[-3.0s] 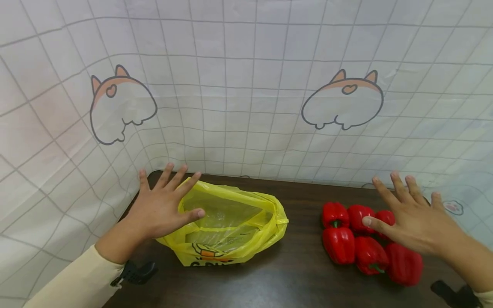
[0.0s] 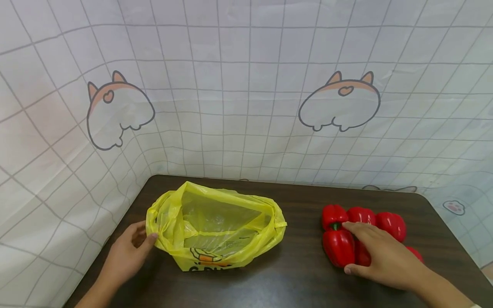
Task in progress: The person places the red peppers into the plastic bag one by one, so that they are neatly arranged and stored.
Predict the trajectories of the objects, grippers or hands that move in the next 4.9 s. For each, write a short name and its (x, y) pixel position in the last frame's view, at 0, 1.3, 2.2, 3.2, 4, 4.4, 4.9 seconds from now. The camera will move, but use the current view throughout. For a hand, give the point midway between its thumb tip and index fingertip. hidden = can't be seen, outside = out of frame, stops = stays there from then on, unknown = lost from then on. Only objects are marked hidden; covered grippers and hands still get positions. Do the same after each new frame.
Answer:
red bell pepper: (339, 247) (337, 247) (329, 226) (305, 209) (279, 206) (267, 205) (251, 206)
right hand: (338, 244) (337, 244) (329, 223) (308, 208) (285, 205) (273, 204) (257, 203)

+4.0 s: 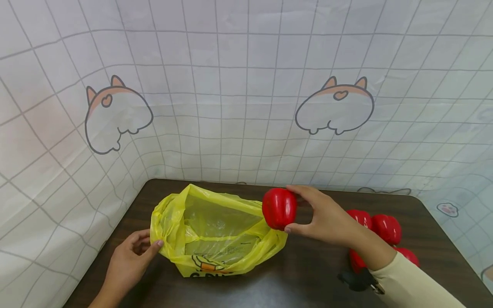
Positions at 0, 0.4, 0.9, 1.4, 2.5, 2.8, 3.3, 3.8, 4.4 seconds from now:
red bell pepper: (279, 208) (267, 207) (251, 208) (234, 213) (203, 224) (201, 223) stops
right hand: (284, 207) (272, 206) (256, 206) (239, 209) (208, 218) (206, 218) (204, 216) (203, 217) (201, 213)

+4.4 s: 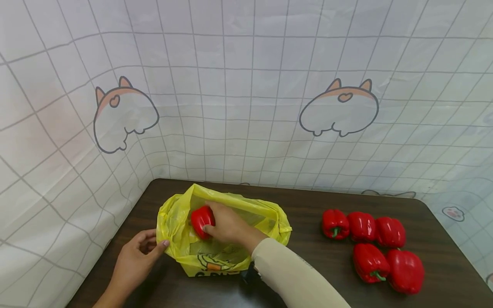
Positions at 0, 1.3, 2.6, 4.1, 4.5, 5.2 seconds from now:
right hand: (205, 213) (211, 223) (211, 214) (281, 217) (308, 220) (349, 236)

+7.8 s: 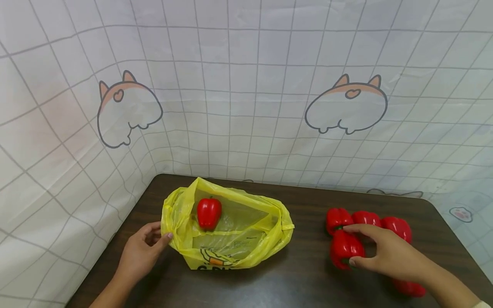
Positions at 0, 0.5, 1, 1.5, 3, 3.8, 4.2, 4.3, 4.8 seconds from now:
red bell pepper: (347, 250) (332, 237) (312, 226) (286, 221) (226, 222) (208, 230) (204, 233) (204, 234) (201, 237)
right hand: (341, 243) (328, 231) (311, 221) (287, 216) (228, 216) (210, 222) (205, 226) (204, 228) (201, 232)

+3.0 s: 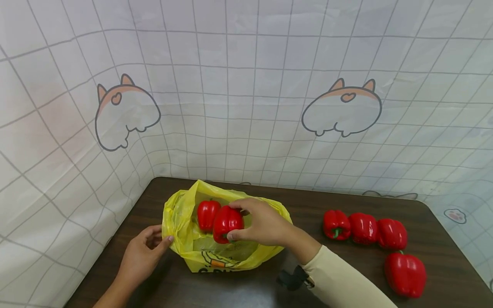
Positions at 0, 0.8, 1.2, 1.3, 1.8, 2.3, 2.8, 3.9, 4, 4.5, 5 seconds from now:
red bell pepper: (228, 224) (209, 232) (205, 236) (204, 237) (201, 240) stops
right hand: (228, 219) (210, 224) (205, 229) (204, 230) (201, 235) (201, 239) (211, 235) (269, 230) (278, 227) (308, 217) (324, 211)

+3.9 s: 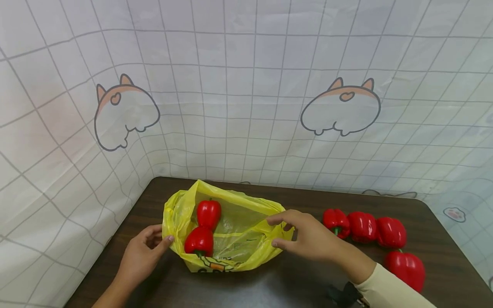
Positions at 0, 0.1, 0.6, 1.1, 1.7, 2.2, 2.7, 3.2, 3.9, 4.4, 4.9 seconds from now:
red bell pepper: (336, 222) (336, 222) (336, 222) (336, 222) (336, 222) (335, 222) (332, 222) (325, 216) (305, 207) (282, 206) (256, 215)
right hand: (268, 229) (278, 226) (307, 217) (323, 210) (329, 212) (329, 216) (327, 214) (321, 208) (304, 202) (283, 202) (256, 210)

